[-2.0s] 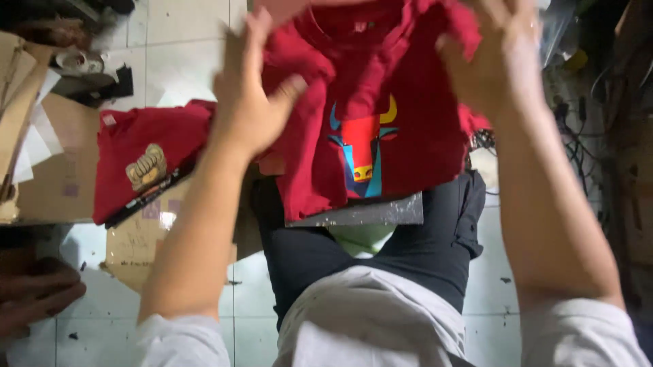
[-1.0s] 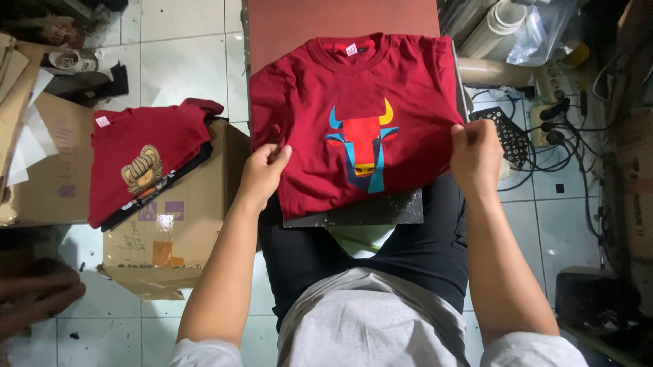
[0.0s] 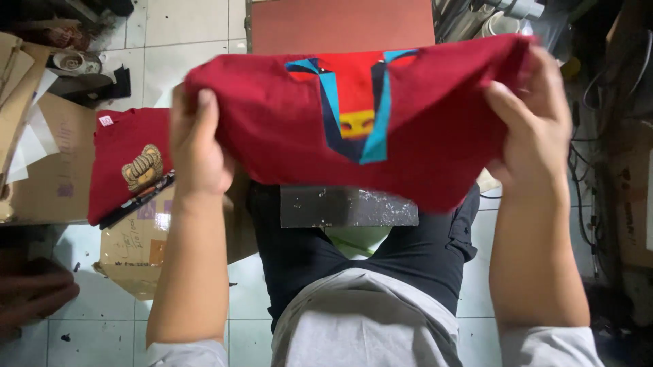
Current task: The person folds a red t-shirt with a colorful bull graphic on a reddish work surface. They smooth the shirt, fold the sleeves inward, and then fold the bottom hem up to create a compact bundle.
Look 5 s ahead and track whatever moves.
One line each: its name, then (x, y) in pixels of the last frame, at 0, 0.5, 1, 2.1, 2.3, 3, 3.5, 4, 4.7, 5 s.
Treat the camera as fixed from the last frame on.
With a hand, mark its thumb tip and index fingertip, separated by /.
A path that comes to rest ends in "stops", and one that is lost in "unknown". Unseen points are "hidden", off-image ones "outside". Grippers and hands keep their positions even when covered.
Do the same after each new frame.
red t-shirt with colorful bull graphic: (352, 102) (346, 33) (341, 87) (342, 91) (341, 91) (342, 93) stops
left hand: (209, 94)/(209, 86) (255, 86)/(258, 74) (265, 126)/(262, 120) (336, 134)/(335, 119) (334, 130)/(335, 119) (336, 128)/(335, 121) (338, 125)/(332, 121) (338, 124)/(330, 122) (342, 128)/(331, 125) (342, 128)/(328, 128)
right hand: (488, 86)/(518, 45) (442, 66)/(437, 52) (441, 119)/(451, 101) (347, 133)/(356, 119) (351, 127)/(358, 121) (350, 124)/(358, 121) (351, 127)/(358, 123) stops

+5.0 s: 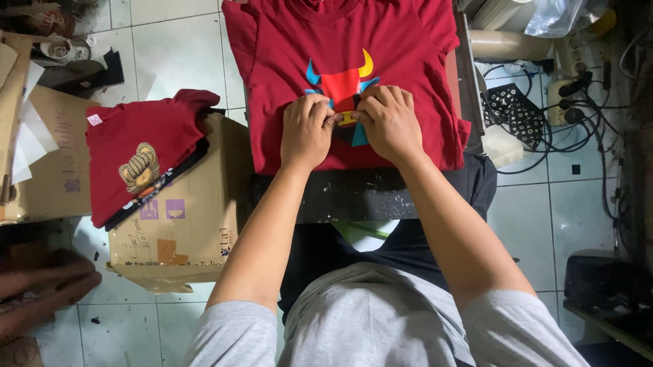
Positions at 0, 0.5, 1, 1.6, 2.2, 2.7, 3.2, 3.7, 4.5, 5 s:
left hand: (343, 114)/(328, 115) (339, 115)/(329, 115) (339, 116)/(335, 87) (336, 111)/(332, 100) (339, 105)/(333, 93) (331, 111)/(332, 102) stops
right hand: (351, 116)/(363, 111) (356, 101)/(361, 86) (357, 107)/(358, 88) (360, 102)/(363, 97) (360, 102)/(366, 96) (361, 104)/(363, 99) (360, 101)/(364, 99) (361, 102)/(364, 98) (372, 105)/(368, 100) (355, 114)/(360, 101)

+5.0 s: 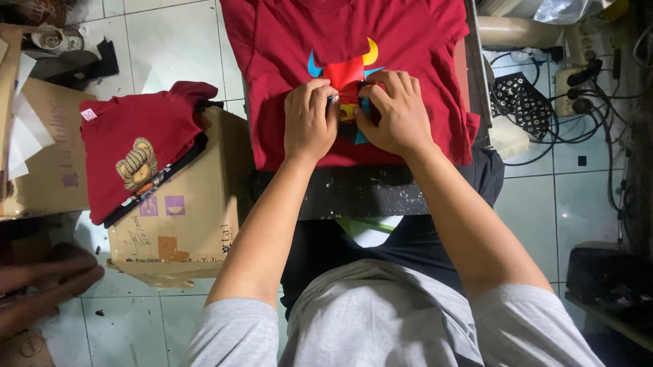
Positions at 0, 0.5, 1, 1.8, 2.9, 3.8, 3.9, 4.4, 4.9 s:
right hand: (359, 107)/(364, 93) (363, 104)/(370, 100) (370, 95)/(373, 94) stops

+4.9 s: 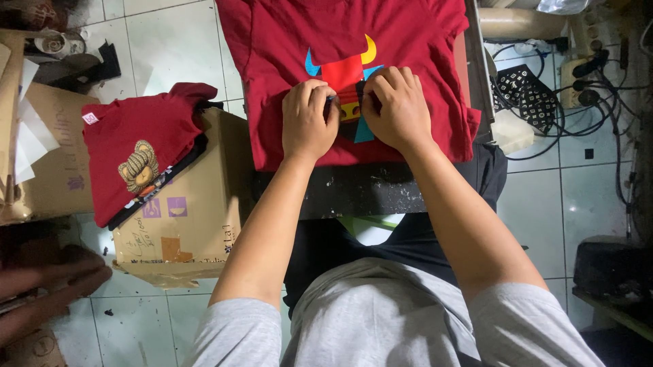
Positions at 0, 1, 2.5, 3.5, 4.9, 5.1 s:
left hand: (337, 99)/(333, 95) (333, 100)/(331, 95) (335, 103)/(332, 93) (330, 104)/(329, 93) (317, 161)/(306, 158) (332, 127)/(331, 104)
right hand: (369, 98)/(372, 92) (369, 95)/(372, 94) (364, 96)/(369, 87) (362, 115)/(360, 92) (382, 143)/(390, 137) (344, 138)/(347, 102)

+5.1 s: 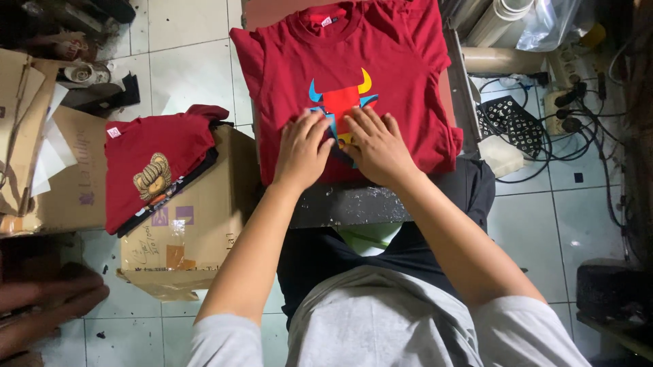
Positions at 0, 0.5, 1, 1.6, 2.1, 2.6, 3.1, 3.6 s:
red t-shirt with colorful bull graphic: (342, 99) (342, 99) (342, 99) (343, 97) (342, 97) (342, 101) (349, 120) (347, 125)
left hand: (332, 141)/(331, 120) (331, 143)/(324, 112) (329, 127)/(322, 111) (287, 157)/(276, 141) (277, 158)/(256, 152) (264, 155)/(260, 157) (276, 164)/(266, 162) (280, 152)/(286, 153)
right hand: (343, 150)/(346, 118) (336, 143)/(338, 113) (373, 115)/(386, 82) (434, 136)/(435, 128) (438, 130)/(447, 130) (452, 129)/(454, 129) (432, 133)/(435, 130) (433, 128)/(432, 128)

